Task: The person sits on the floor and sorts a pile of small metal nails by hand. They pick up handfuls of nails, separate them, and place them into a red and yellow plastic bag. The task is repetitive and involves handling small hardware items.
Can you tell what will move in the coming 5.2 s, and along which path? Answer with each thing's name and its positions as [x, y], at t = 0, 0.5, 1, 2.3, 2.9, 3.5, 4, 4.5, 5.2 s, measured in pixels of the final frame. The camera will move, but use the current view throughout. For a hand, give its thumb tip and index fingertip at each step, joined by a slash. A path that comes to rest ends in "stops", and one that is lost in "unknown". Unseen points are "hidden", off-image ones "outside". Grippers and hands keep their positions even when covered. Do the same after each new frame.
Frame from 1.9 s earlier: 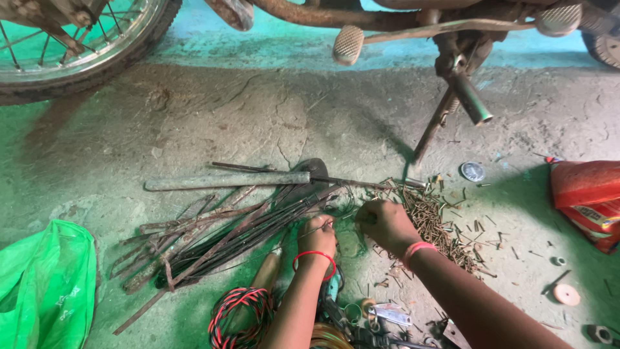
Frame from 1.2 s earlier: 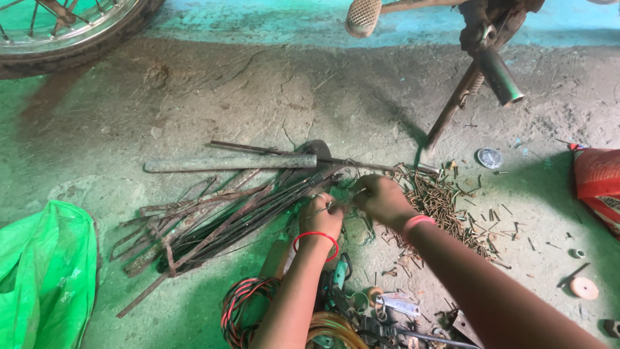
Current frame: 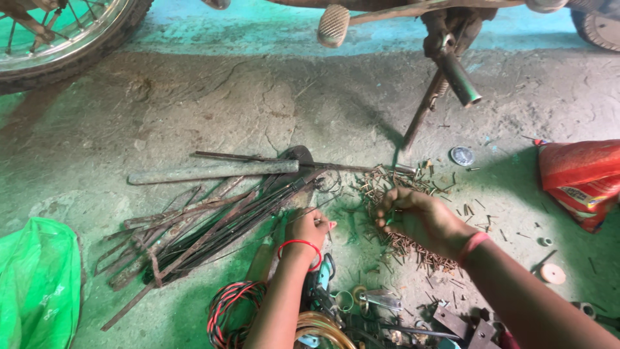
handful of small nails and screws: [393, 215] [418, 209] [440, 203] [433, 200] hidden hidden hidden hidden hidden
left hand: [334, 223]/[324, 225] [358, 199]/[356, 201] [399, 218]/[385, 211] [397, 204]/[398, 202] [389, 185]/[383, 188] [407, 223]/[397, 214] [401, 210]/[393, 210] [373, 180]/[381, 185] [393, 220]/[396, 212]
right hand: [394, 201]/[388, 203] [395, 230]/[395, 224] [450, 187]/[444, 191] [426, 197]/[421, 194] [418, 222]/[420, 213] [426, 224]/[423, 213] [434, 215]/[429, 210] [412, 222]/[415, 219] [415, 225]/[422, 218]

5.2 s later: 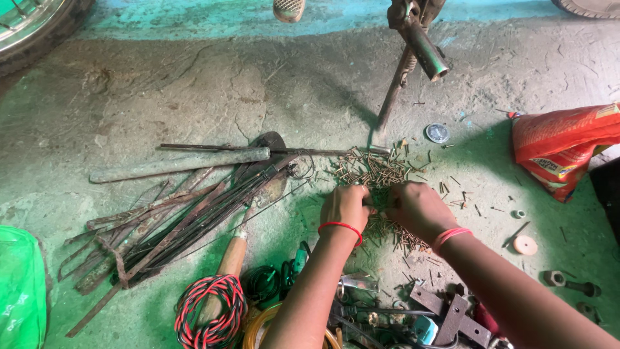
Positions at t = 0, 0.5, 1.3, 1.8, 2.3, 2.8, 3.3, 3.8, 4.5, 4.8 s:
handful of small nails and screws: hidden [407, 204] [423, 213] [433, 219] [467, 225] [462, 225] [458, 224] [475, 229] [470, 222] [449, 201]
left hand: [367, 208]/[370, 200] [350, 179]/[356, 182] [386, 233]/[379, 215] [385, 198]/[381, 203] [418, 223]/[394, 223] [412, 224]/[398, 226] [423, 214]/[407, 218] [413, 226]/[409, 224] [414, 183]/[400, 197] [421, 197]/[414, 190]
right hand: [389, 212]/[396, 205] [402, 192]/[397, 197] [416, 196]/[412, 200] [421, 231]/[428, 223] [474, 205]/[463, 208] [444, 236]/[444, 239] [448, 235]/[451, 224] [469, 210]/[465, 215] [465, 202]/[459, 208] [433, 213]/[436, 205]

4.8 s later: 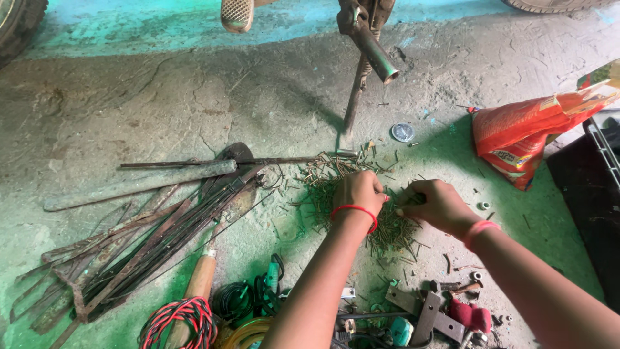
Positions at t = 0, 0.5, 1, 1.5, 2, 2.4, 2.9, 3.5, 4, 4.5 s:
handful of small nails and screws: [415, 200] [416, 198] [417, 197] [419, 196] [408, 199] [409, 197] [390, 192] [376, 192] [381, 197] [385, 202]
left hand: [387, 197]/[380, 191] [382, 195]/[380, 191] [355, 165]/[363, 179] [377, 202]/[368, 194] [353, 165]/[355, 177] [357, 172]/[343, 182] [350, 189]/[342, 182] [347, 182]/[340, 186] [302, 150]/[311, 163] [336, 183]/[325, 186]
right hand: [401, 212]/[403, 205] [399, 209]/[402, 205] [401, 189]/[402, 191] [413, 176]/[408, 183] [401, 213]/[404, 204] [409, 184]/[404, 189] [382, 200]/[393, 200] [359, 203]/[364, 199] [350, 207]/[352, 205] [377, 185]/[372, 189]

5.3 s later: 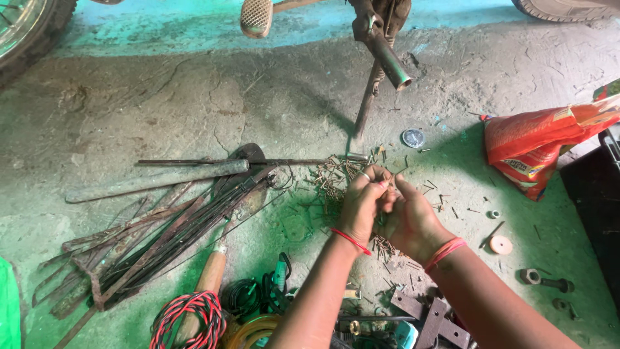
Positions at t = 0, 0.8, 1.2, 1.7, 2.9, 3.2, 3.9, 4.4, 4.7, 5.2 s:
red and yellow plastic bag: [531, 145] [531, 145] [531, 145] [531, 145] [537, 165] [525, 162] [519, 165] [526, 154] stops
handful of small nails and screws: [391, 211] [409, 214] [494, 181] outside [578, 150] [578, 151] hidden hidden hidden hidden
left hand: [383, 184]/[387, 186] [428, 192]/[413, 178] [452, 207]/[444, 199] [559, 232]/[552, 197] [606, 210]/[594, 179] [599, 202]/[592, 182] [608, 204]/[598, 167] [553, 254]/[546, 196] [470, 295]/[455, 248] [389, 298]/[355, 245]
right hand: [398, 177]/[385, 196] [405, 187]/[394, 191] [502, 154]/[489, 155] outside [599, 124]/[579, 122] [610, 119]/[570, 128] outside/[616, 119] outside/[600, 128] [505, 199]/[491, 198] [432, 238]/[424, 232]

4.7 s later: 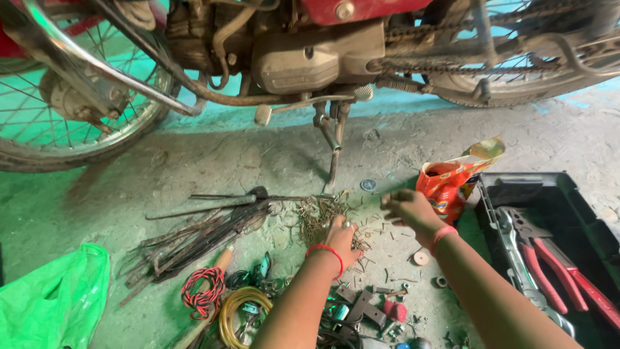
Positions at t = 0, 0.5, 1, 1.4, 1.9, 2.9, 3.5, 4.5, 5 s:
left hand: [360, 256]/[357, 230] [333, 274]/[315, 238] [328, 247]/[297, 215] [317, 216]/[295, 199] [309, 207]/[302, 190] [315, 214]/[304, 200] [318, 216]/[302, 197] [312, 220]/[294, 206] [305, 221]/[301, 218]
right hand: [385, 201]/[383, 202] [369, 238]/[366, 235] [348, 225]/[345, 222] [334, 213]/[328, 200] [311, 209]/[309, 191] [327, 213]/[321, 201] [368, 187]/[370, 183] [330, 206]/[338, 209] [327, 202]/[328, 206]

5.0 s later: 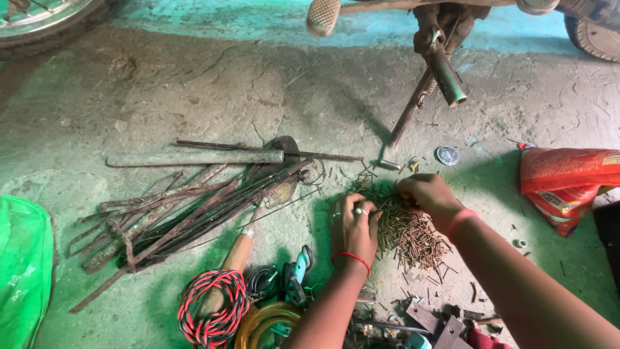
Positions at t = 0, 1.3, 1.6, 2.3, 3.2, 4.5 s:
small bunch of picked nails: hidden [439, 213] [429, 222] [429, 226] [432, 223] [435, 214]
left hand: [377, 215]/[372, 211] [378, 215]/[376, 216] [380, 208]/[372, 211] [388, 198]/[377, 202] [392, 199]/[381, 205] [363, 183]/[356, 186]
right hand: [399, 185]/[396, 190] [447, 189]/[438, 194] [424, 217]/[422, 214] [431, 210]/[424, 209] [424, 214]/[422, 212] [447, 189]/[441, 191]

